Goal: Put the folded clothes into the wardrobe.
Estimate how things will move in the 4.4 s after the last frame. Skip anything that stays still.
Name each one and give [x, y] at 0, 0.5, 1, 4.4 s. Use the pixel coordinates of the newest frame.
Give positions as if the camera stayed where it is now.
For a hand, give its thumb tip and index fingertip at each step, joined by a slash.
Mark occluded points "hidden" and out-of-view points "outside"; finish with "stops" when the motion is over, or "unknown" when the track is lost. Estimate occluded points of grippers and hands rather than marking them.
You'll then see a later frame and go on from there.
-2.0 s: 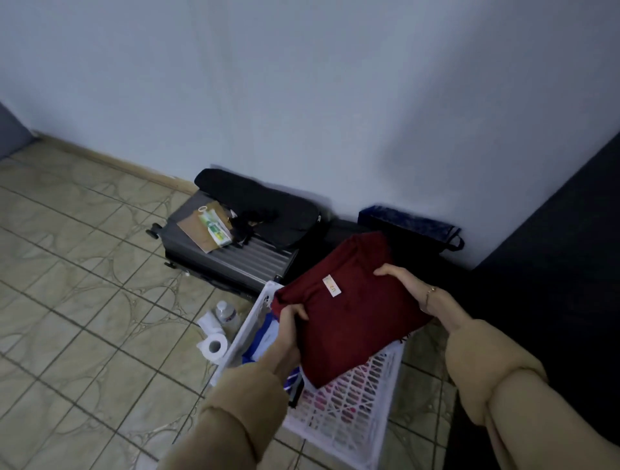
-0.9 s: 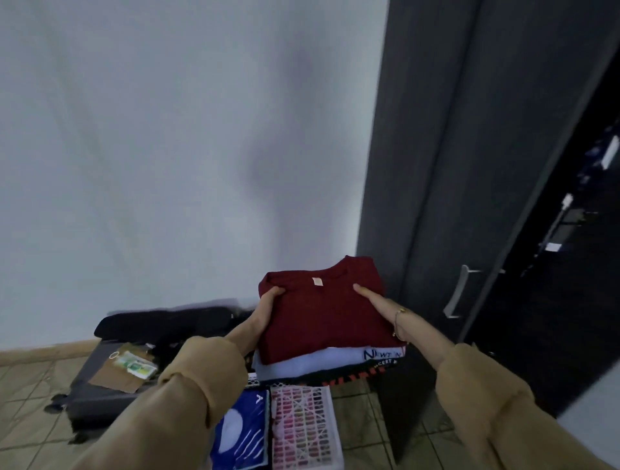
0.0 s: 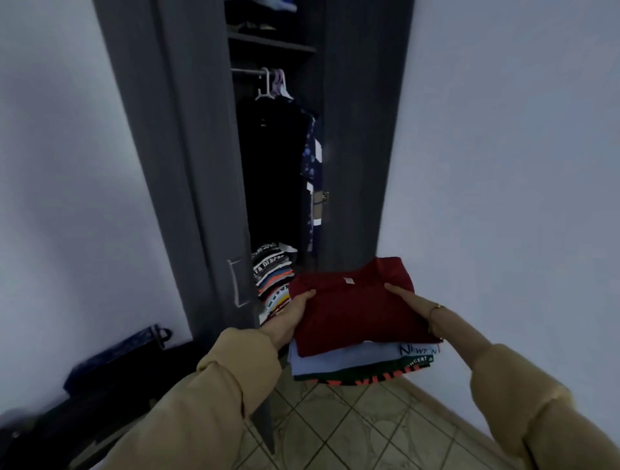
stack of folded shirts with dark red top: [358, 318] [382, 286] [338, 269] [222, 265]
left hand: [316, 291]/[321, 302] [356, 253]/[357, 264] [322, 236]/[320, 247] [212, 214]/[219, 213]
right hand: [381, 284]/[387, 305] [409, 246]/[411, 268] [362, 227]/[362, 241] [224, 199]/[228, 202]

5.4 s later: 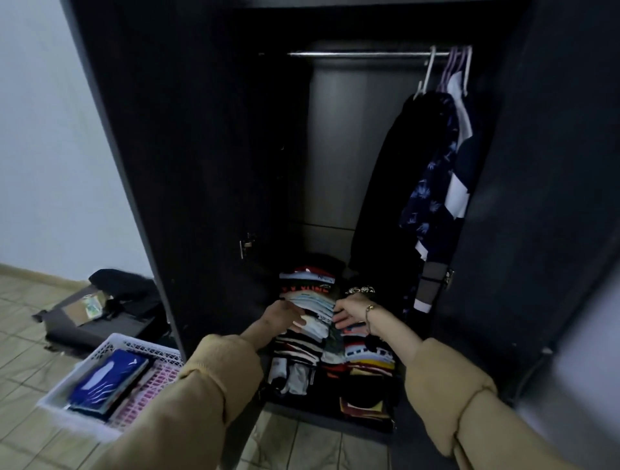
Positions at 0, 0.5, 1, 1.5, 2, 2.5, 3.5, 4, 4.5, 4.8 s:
stack of folded shirts with blue jersey top: [108, 382] [108, 382] [108, 382] [108, 382] [108, 382] [105, 380] [96, 356] [56, 281] [2, 252] outside
left hand: [297, 315]/[303, 319] [144, 368]/[155, 377] [18, 370]/[12, 374] [43, 351]/[49, 356] [86, 378]/[89, 381] [99, 400]/[106, 401] [92, 374]/[86, 373] [54, 296]/[49, 295] [30, 259]/[17, 257] [9, 285]/outside
right hand: [335, 307]/[335, 312] [189, 358]/[196, 359] [73, 364]/[85, 368] [91, 319]/[91, 323] [121, 341]/[122, 336] [122, 363]/[140, 359] [116, 351]/[121, 359] [92, 281]/[99, 287] [58, 256]/[65, 259] [49, 289]/[44, 292]

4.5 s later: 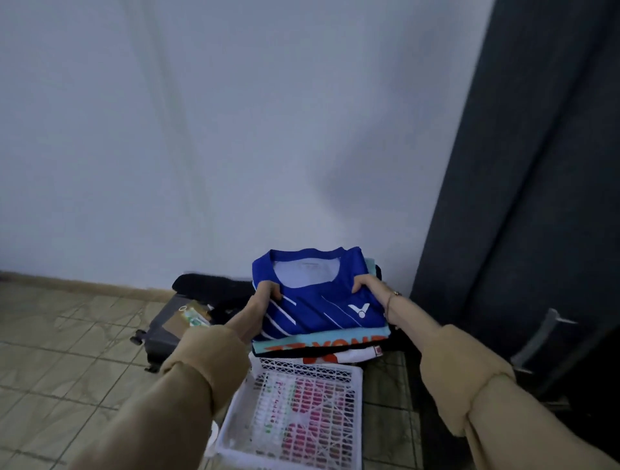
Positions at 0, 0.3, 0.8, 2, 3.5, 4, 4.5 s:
stack of folded shirts with blue jersey top: [315, 302] [380, 367] outside outside [468, 244] stops
left hand: [278, 296]/[274, 297] [326, 347]/[324, 353] outside outside [461, 227]/[465, 236] unknown
right hand: [350, 294]/[349, 295] [428, 355]/[427, 361] outside outside [496, 236]/[500, 238] unknown

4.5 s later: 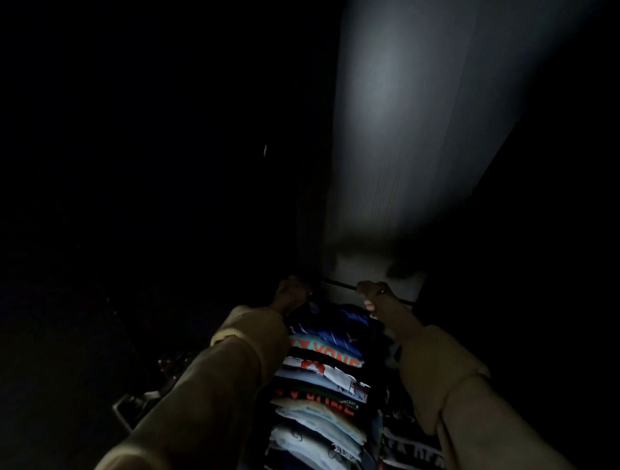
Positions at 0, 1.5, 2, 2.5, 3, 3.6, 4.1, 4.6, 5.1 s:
dark wood wardrobe door: [53, 329] [53, 329] [53, 329] [73, 164] [189, 81] [249, 67] [209, 49] outside outside

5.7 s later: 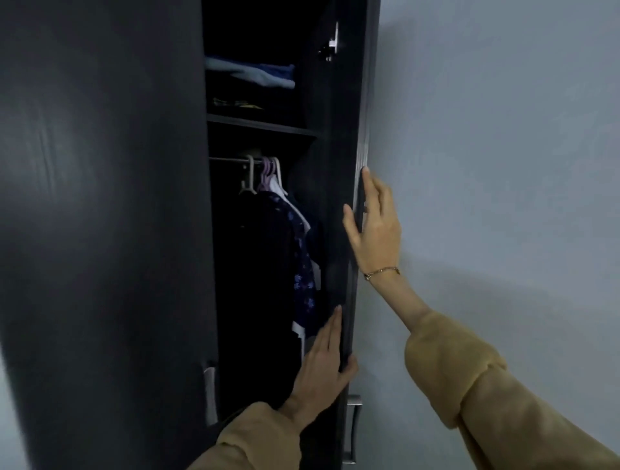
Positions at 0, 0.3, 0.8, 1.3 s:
dark wood wardrobe door: [349, 228] [278, 224] [274, 202] [280, 196]
left hand: [356, 351]/[338, 304] [268, 343]/[260, 315] [230, 326]/[213, 293] [222, 314]/[213, 280]
right hand: [349, 202]/[366, 170] [269, 203]/[286, 168] [218, 201]/[228, 170] [210, 199]/[216, 173]

